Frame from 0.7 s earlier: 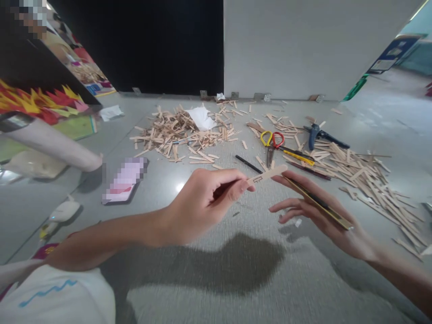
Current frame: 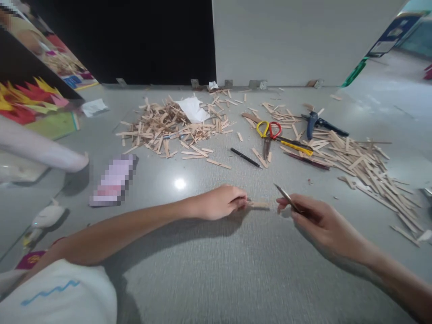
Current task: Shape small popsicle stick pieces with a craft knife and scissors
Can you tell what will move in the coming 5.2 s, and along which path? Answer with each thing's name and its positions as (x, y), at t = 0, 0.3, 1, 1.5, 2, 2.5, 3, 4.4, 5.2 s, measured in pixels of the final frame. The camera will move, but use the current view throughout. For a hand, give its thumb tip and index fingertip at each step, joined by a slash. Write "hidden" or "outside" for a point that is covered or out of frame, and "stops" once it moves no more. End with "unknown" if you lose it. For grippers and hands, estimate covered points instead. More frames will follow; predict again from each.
slotted wooden popsicle stick: (257, 204) (255, 201) (255, 200) (254, 200) (255, 201) (254, 199) (254, 201) (252, 196) (253, 196)
gold craft knife: (292, 202) (280, 206) (278, 204) (278, 204) (278, 205) (277, 206) (272, 204) (264, 198) (263, 200)
right hand: (288, 211)/(274, 205) (293, 212)/(273, 200) (290, 210)/(273, 203) (290, 211)/(273, 203) (288, 210)/(278, 202) (292, 208)/(277, 202) (290, 207)/(281, 211) (281, 196)/(277, 204) (278, 196)/(274, 204)

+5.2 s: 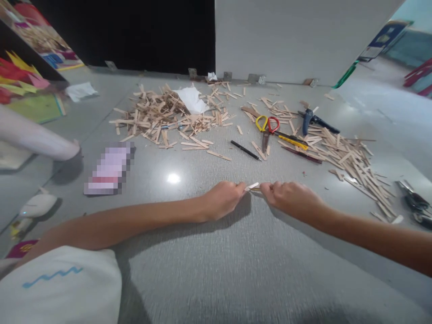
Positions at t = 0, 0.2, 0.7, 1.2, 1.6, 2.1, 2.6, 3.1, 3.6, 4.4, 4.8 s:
gold craft knife: (261, 191) (259, 190) (260, 192) (260, 188) (274, 188) (272, 192) (264, 191) (260, 193) (259, 191) hidden hidden
right hand: (274, 187)/(270, 194) (274, 187)/(270, 194) (274, 184)/(270, 191) (274, 184)/(262, 182) (286, 191)/(264, 181) (292, 195)/(277, 193) (278, 188)/(274, 194) (277, 190)/(272, 198) (273, 189)/(272, 197) (269, 184)/(267, 189) (268, 182)/(264, 188)

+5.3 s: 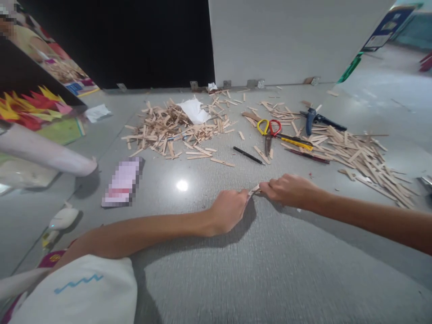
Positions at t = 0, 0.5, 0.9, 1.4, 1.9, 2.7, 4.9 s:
slotted wooden popsicle stick: (253, 191) (253, 185) (254, 183) (246, 165) (244, 167) (240, 165) (245, 173)
gold craft knife: hidden (259, 188) (277, 191) (274, 190) (270, 183) (262, 184) (258, 189)
left hand: (244, 198)/(244, 202) (248, 199)/(244, 202) (265, 187)/(259, 178) (252, 174)/(250, 188) (246, 177)/(241, 192) (246, 174)/(242, 187) (252, 187)/(249, 165)
right hand: (275, 187)/(271, 194) (274, 180)/(271, 189) (265, 189)/(269, 202) (276, 199)/(271, 208) (272, 192)/(272, 203) (263, 189)/(269, 203) (262, 192)/(260, 205)

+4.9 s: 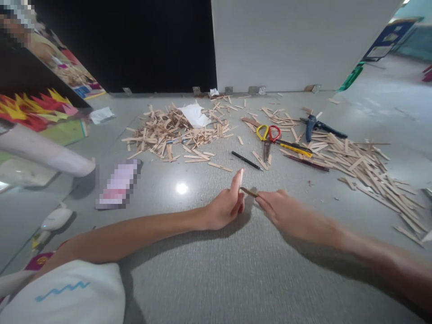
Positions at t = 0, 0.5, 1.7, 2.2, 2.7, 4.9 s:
slotted wooden popsicle stick: (241, 179) (246, 181) (245, 176) (244, 178) (243, 174) (251, 179)
gold craft knife: (254, 195) (260, 195) (270, 190) (262, 198) (266, 186) (264, 194)
left hand: (247, 193)/(246, 170) (249, 203)/(250, 175) (253, 193)/(254, 183) (245, 186)/(246, 200) (243, 184)/(246, 197) (247, 191)/(245, 197)
right hand: (258, 199)/(256, 213) (256, 201)/(266, 216) (271, 192)/(256, 185) (262, 203)/(248, 188) (266, 185)/(254, 188) (251, 196)/(252, 204)

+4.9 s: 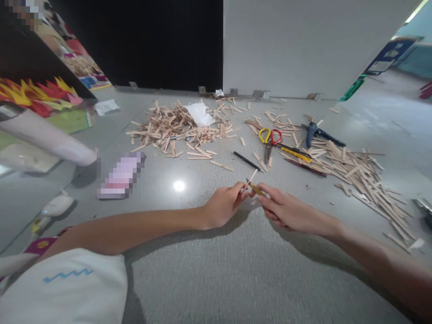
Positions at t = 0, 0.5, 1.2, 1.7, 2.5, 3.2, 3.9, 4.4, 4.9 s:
slotted wooden popsicle stick: (251, 179) (253, 183) (255, 188) (254, 186) (240, 174) (238, 169) (251, 182) (251, 184) (253, 185)
gold craft knife: (263, 193) (262, 194) hidden hidden (259, 202) (266, 193) (252, 198) stops
left hand: (247, 191)/(244, 197) (238, 200)/(243, 201) (236, 204)/(241, 203) (236, 202)/(242, 203) (237, 179)/(235, 193) (237, 181)/(238, 193) (240, 194)/(240, 201) (238, 196)/(240, 202) (238, 200)/(240, 204)
right hand: (251, 195)/(251, 203) (257, 193)/(262, 207) unknown

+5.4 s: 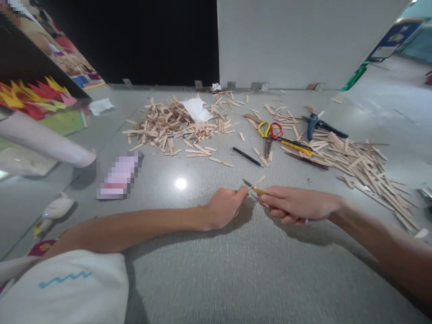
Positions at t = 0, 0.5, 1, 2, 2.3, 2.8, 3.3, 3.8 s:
slotted wooden popsicle stick: (256, 184) (255, 179) (251, 198) (246, 194) (246, 184) (247, 158) (247, 159) (249, 164)
gold craft knife: (260, 193) (260, 189) (255, 198) (269, 199) (280, 166) (293, 193) (292, 207) (290, 211)
left hand: (238, 198)/(242, 200) (254, 191)/(249, 198) (265, 209)/(257, 189) (260, 207)/(248, 186) (261, 196)/(251, 180) (260, 178)/(258, 169) (257, 180)/(258, 163) (245, 181)/(252, 165)
right hand: (245, 212)/(263, 214) (251, 194)/(266, 207) (251, 201)/(254, 220) (269, 206)/(295, 207) (277, 167)/(284, 184) (286, 204)/(273, 184) (295, 219)/(277, 185) (293, 220)/(272, 181)

